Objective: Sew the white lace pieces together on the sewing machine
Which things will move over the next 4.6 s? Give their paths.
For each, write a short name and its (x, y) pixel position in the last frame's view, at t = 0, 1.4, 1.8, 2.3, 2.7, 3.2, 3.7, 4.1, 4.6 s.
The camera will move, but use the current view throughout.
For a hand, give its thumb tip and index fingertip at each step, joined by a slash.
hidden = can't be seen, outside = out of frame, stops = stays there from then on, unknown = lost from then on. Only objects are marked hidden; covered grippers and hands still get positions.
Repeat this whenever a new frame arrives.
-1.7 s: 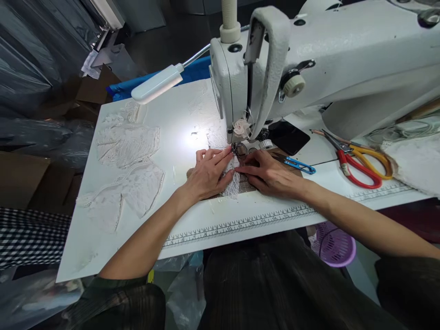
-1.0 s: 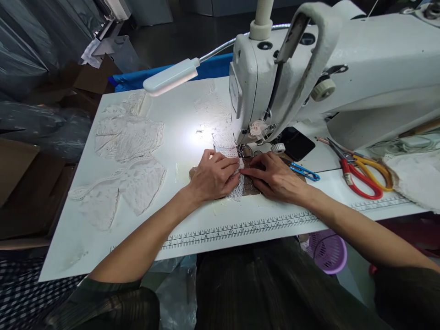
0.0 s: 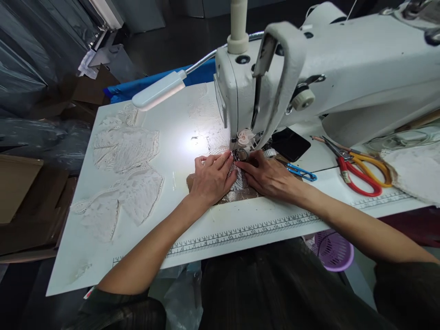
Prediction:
white lace piece: (225, 162) (227, 164) (227, 162) (226, 164) (225, 161) (222, 156) (218, 152) (216, 148) (214, 146)
left hand: (235, 171)/(238, 160) (235, 186)/(236, 184) (235, 183)/(237, 183) (234, 186)/(237, 186) (239, 189)/(238, 188) (236, 187)/(238, 178) (235, 181)/(237, 170) (235, 179)/(238, 165) (236, 176)/(235, 159)
right hand: (246, 174)/(236, 166) (246, 186)/(240, 179) (252, 170)/(241, 165) (252, 174)/(237, 170) (249, 176)/(237, 172) (248, 173)/(236, 164) (248, 176)/(236, 168) (248, 173)/(236, 164) (256, 150)/(252, 160)

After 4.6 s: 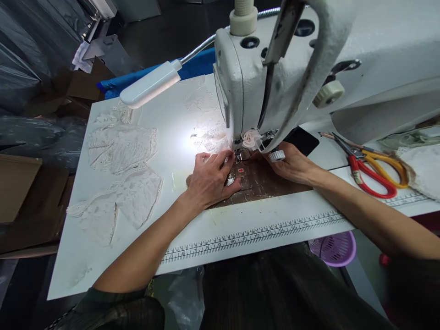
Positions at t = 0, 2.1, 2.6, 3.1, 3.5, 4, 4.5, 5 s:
white lace piece: (214, 145) (207, 136) stops
white lace piece: (140, 197) (136, 208) (72, 213) (243, 192) (234, 195) (249, 188) (251, 177) (248, 185)
left hand: (238, 177)/(238, 159) (137, 202)/(136, 208) (15, 216)/(49, 215) (221, 190)/(221, 181) (212, 195)/(213, 196) (215, 187)/(218, 182) (228, 142)/(230, 136) (223, 188)/(222, 177)

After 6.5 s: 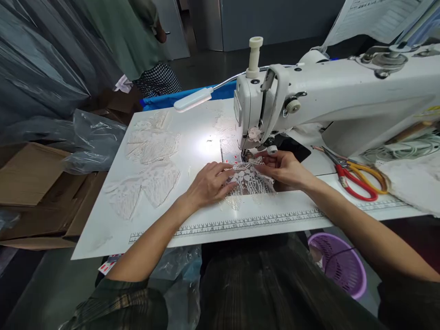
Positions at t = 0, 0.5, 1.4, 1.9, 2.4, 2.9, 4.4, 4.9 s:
white lace piece: (249, 180) (226, 184) (227, 179) (227, 179) (228, 179) (227, 177) (234, 167) (235, 167)
left hand: (236, 185)/(234, 174) (225, 181)/(218, 164) (224, 174)/(215, 159) (224, 176)/(215, 160) (224, 175)/(214, 160) (226, 173)/(213, 158) (241, 173)/(244, 164) (240, 173)/(246, 164)
right hand: (253, 168)/(254, 161) (250, 169)/(244, 166) (249, 176)/(238, 170) (251, 179)/(239, 172) (251, 184)/(239, 180) (251, 184)/(240, 180) (252, 181)/(242, 176) (252, 181)/(243, 176)

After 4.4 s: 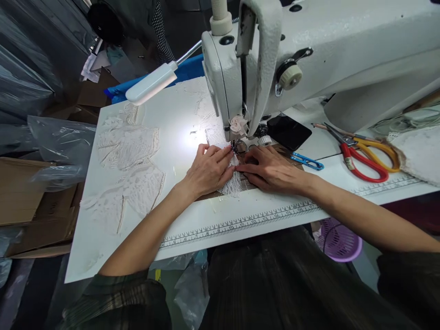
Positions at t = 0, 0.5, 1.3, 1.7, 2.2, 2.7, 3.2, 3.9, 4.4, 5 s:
white lace piece: (224, 161) (226, 162) (226, 160) (226, 159) (225, 154) (228, 160) (224, 154) stops
left hand: (233, 168)/(235, 156) (232, 168)/(237, 156) (233, 170)/(238, 163) (234, 165)/(236, 155) (234, 161)/(234, 151) (230, 172)/(230, 164) (234, 171)/(233, 169) (235, 175)/(234, 176) stops
right hand: (246, 176)/(234, 170) (246, 176)/(236, 171) (246, 174)/(236, 168) (245, 166)/(235, 160) (251, 162)/(242, 153) (266, 167)/(255, 162) (241, 174)/(238, 165) (251, 181)/(237, 180) (253, 161)/(238, 155) (250, 166)/(236, 163)

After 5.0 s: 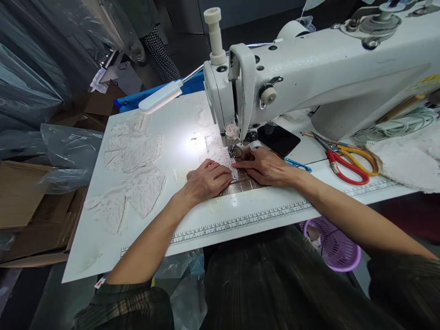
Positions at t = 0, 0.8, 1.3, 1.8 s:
white lace piece: (221, 158) (218, 156) (215, 151) (211, 147)
left hand: (230, 179)/(232, 180) (230, 181)/(233, 175) (230, 177)/(233, 167) (231, 175)/(232, 160)
right hand: (245, 169)/(232, 167) (242, 167)/(232, 160) (243, 170)/(232, 164) (245, 164)/(237, 159)

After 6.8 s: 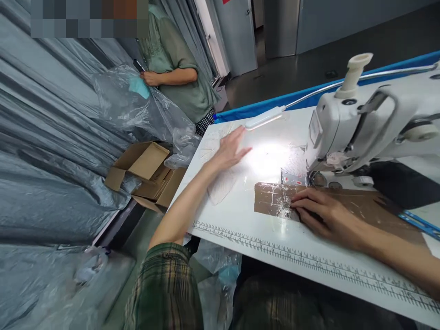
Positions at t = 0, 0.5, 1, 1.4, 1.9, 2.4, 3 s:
white lace piece: (221, 186) (218, 187) (204, 184) (234, 199) (289, 224) (300, 204) (312, 205)
left hand: (251, 151)/(248, 132) (225, 184)/(219, 187) (202, 177)/(209, 182) (245, 200)/(246, 194) (294, 217)/(287, 198) (279, 197)/(281, 175) (293, 205)/(295, 196)
right hand: (299, 214)/(290, 211) (298, 216)/(289, 213) (299, 217)/(288, 213) (300, 220)/(287, 214) (302, 242)/(299, 240) (320, 207)/(325, 207) (336, 195)/(345, 195)

